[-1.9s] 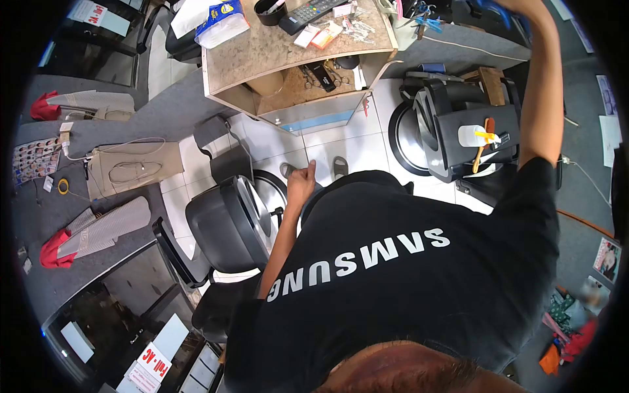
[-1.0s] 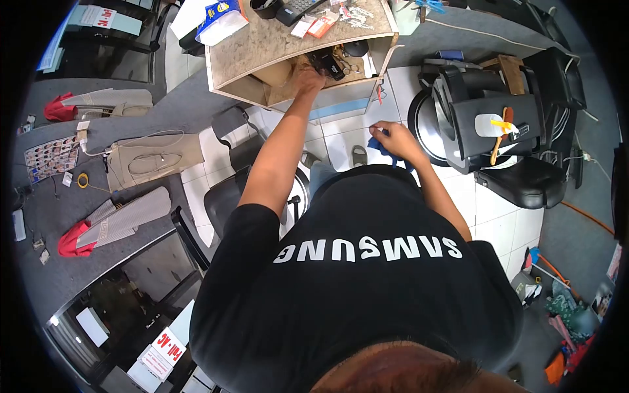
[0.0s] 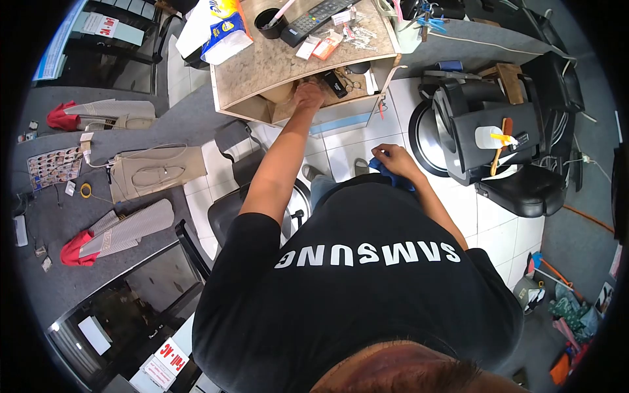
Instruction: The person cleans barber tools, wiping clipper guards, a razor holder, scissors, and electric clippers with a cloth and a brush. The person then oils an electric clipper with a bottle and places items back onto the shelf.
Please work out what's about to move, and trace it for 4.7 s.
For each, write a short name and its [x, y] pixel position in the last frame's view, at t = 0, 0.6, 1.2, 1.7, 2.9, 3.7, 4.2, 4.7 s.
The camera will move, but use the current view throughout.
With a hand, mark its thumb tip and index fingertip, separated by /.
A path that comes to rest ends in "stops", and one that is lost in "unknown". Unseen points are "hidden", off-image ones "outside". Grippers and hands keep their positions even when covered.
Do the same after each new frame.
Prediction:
blue cloth: [391, 173] [384, 169] [384, 165] [383, 172] [346, 178] [356, 206] [351, 172] [349, 213]
silver scissors: hidden [306, 87] [338, 158] [325, 164] [276, 277] [333, 263] [338, 271] [303, 253]
left hand: [325, 92]/[311, 86] [310, 98]/[299, 90] [334, 165]/[334, 172] [325, 174]/[326, 181] [316, 216]/[325, 220] [325, 203]/[336, 210] [331, 208]/[341, 214] [301, 202]/[314, 196]
right hand: [375, 152]/[376, 151] [373, 151]/[374, 150] [374, 148]/[375, 148] [373, 166]/[374, 167] [349, 183]/[350, 172] [353, 186]/[343, 188] [356, 177]/[349, 166] [356, 213]/[346, 206]

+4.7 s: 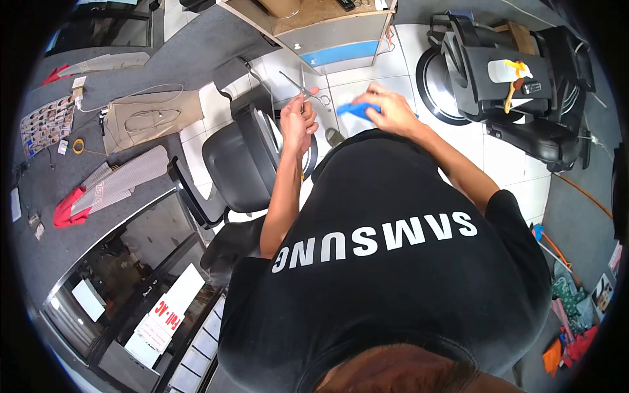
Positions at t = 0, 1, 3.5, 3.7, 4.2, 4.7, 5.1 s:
blue cloth: [358, 110] [373, 98] outside [480, 52] [411, 180] [427, 124] [393, 60]
silver scissors: [306, 92] [301, 81] [339, 53] [332, 41] outside stops
black electric clipper: [346, 4] [346, 4] [346, 4] [346, 4] [346, 4] outside [324, 31]
left hand: [302, 95]/[318, 91] [299, 84]/[319, 83] [338, 59]/[338, 74] [341, 46]/[336, 47] outside [334, 5]/[311, 3] [337, 48]/[319, 34]
right hand: [366, 110]/[354, 102] [379, 99]/[371, 86] unknown

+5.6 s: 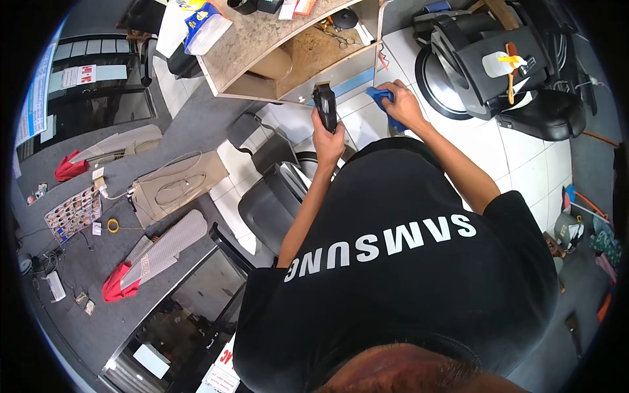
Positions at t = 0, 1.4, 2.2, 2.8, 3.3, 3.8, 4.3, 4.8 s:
blue cloth: [385, 104] [329, 51] stops
black electric clipper: [325, 107] [352, 120] [367, 114] [346, 122] [333, 128] [335, 135] [334, 129] [334, 125]
wooden brush: [512, 72] [513, 64] [531, 82] [382, 112] [372, 108] [369, 105] stops
left hand: [340, 124]/[319, 105] [350, 143]/[333, 128] [365, 131]/[353, 127] [359, 129]/[346, 128] [350, 133]/[337, 134] [335, 130]/[344, 139] [324, 126]/[343, 130] [321, 123]/[343, 128]
right hand: [382, 98]/[376, 88] [506, 86]/[512, 85] [516, 96]/[512, 99] [391, 115]/[403, 124] [386, 112]/[400, 122] [386, 112]/[399, 122] [387, 112]/[395, 121] [384, 114]/[391, 121]

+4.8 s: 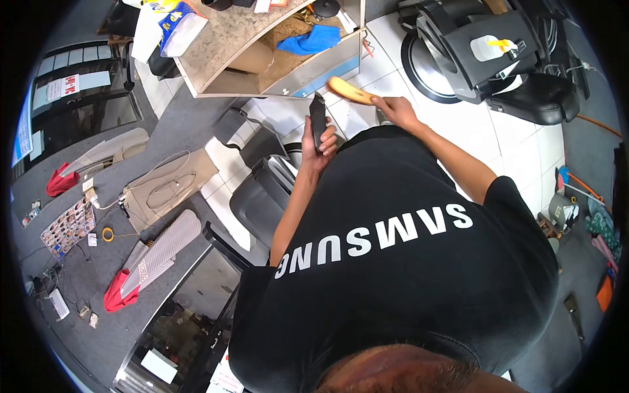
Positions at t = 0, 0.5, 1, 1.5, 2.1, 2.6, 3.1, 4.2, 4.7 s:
black electric clipper: [317, 119] [323, 119] [337, 119] [345, 117] [350, 116] [348, 109] [348, 114] [339, 116] [323, 124]
wooden brush: [353, 92] [361, 97] [350, 94] [353, 85] [367, 80] [361, 88] [392, 95] [494, 52] [493, 57]
left hand: [306, 115]/[329, 119] [310, 112]/[334, 118] [325, 106]/[348, 119] [335, 104]/[355, 118] [341, 105]/[359, 117] [356, 112]/[348, 121] [345, 127]/[336, 116] [349, 123]/[336, 122] [317, 121]/[329, 130]
right hand: [370, 102]/[378, 109] [377, 105]/[387, 116] [370, 99]/[381, 112] [366, 96]/[382, 114] [379, 89]/[393, 110] [380, 96]/[397, 116] [399, 95]/[418, 106] [491, 73]/[497, 71] [326, 35]/[328, 23]

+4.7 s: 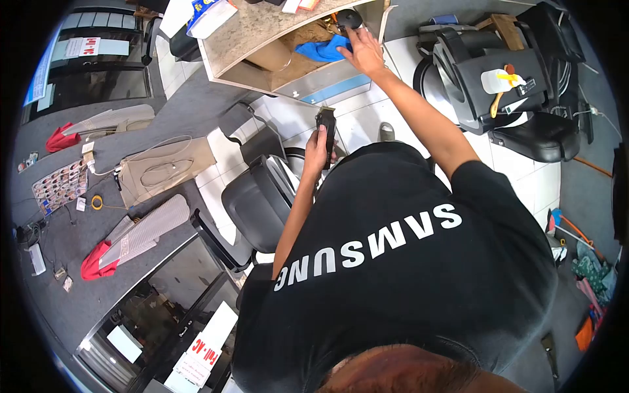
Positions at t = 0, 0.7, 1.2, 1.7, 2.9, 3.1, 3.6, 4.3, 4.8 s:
blue cloth: [324, 49] [441, 108] [509, 109] [432, 148] [383, 92] [383, 88] [417, 120] [351, 95] [365, 95]
black electric clipper: [326, 130] [327, 130] [336, 118] [329, 114] [356, 93] [354, 93] [336, 97] [342, 120] [330, 106]
left hand: [322, 126]/[331, 136] [324, 124]/[332, 136] [334, 113]/[339, 126] [336, 121]/[332, 127] [378, 106]/[372, 97] [377, 109]/[369, 96] [360, 110]/[351, 103] [339, 98]/[358, 115] [314, 92]/[348, 102]
right hand: [345, 46]/[349, 35] [432, 71]/[431, 83] [468, 123]/[471, 127] [440, 140]/[442, 146] [393, 91]/[381, 92] [393, 89]/[383, 87] [396, 110]/[393, 87] [361, 86]/[346, 93] [372, 80]/[359, 80]

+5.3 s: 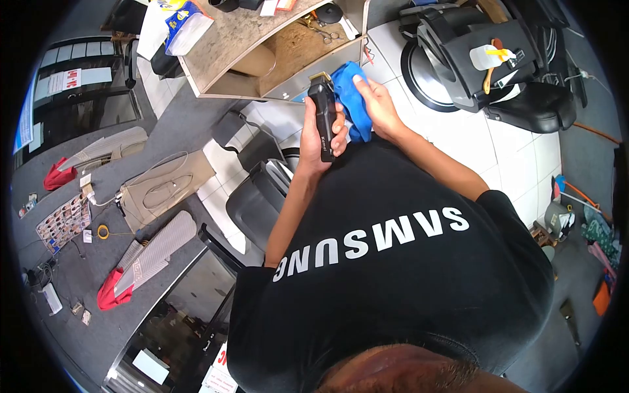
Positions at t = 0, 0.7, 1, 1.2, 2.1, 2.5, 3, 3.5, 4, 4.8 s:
blue cloth: [352, 96] [331, 98] [333, 81] [327, 99] [357, 100] [337, 129] [331, 82] [287, 50] stops
black electric clipper: [323, 113] [318, 108] [317, 108] [310, 94] [324, 105] [315, 101] [312, 120] [309, 128] [357, 94] [465, 64]
left hand: [303, 99]/[341, 109] [296, 94]/[330, 104] [290, 97]/[326, 102] [280, 94]/[317, 87] [304, 94]/[332, 94] [302, 93]/[320, 94] [308, 108]/[313, 112] [316, 120]/[317, 121] [375, 114]/[356, 100] [385, 118]/[377, 111]
right hand: [355, 76]/[343, 85] [339, 110]/[335, 109] [336, 91]/[334, 87] [329, 120]/[320, 103] [360, 89]/[354, 97] [346, 129]/[342, 123] [325, 62]/[322, 67] [297, 32]/[300, 34] [352, 96]/[351, 99] [464, 66]/[473, 56]

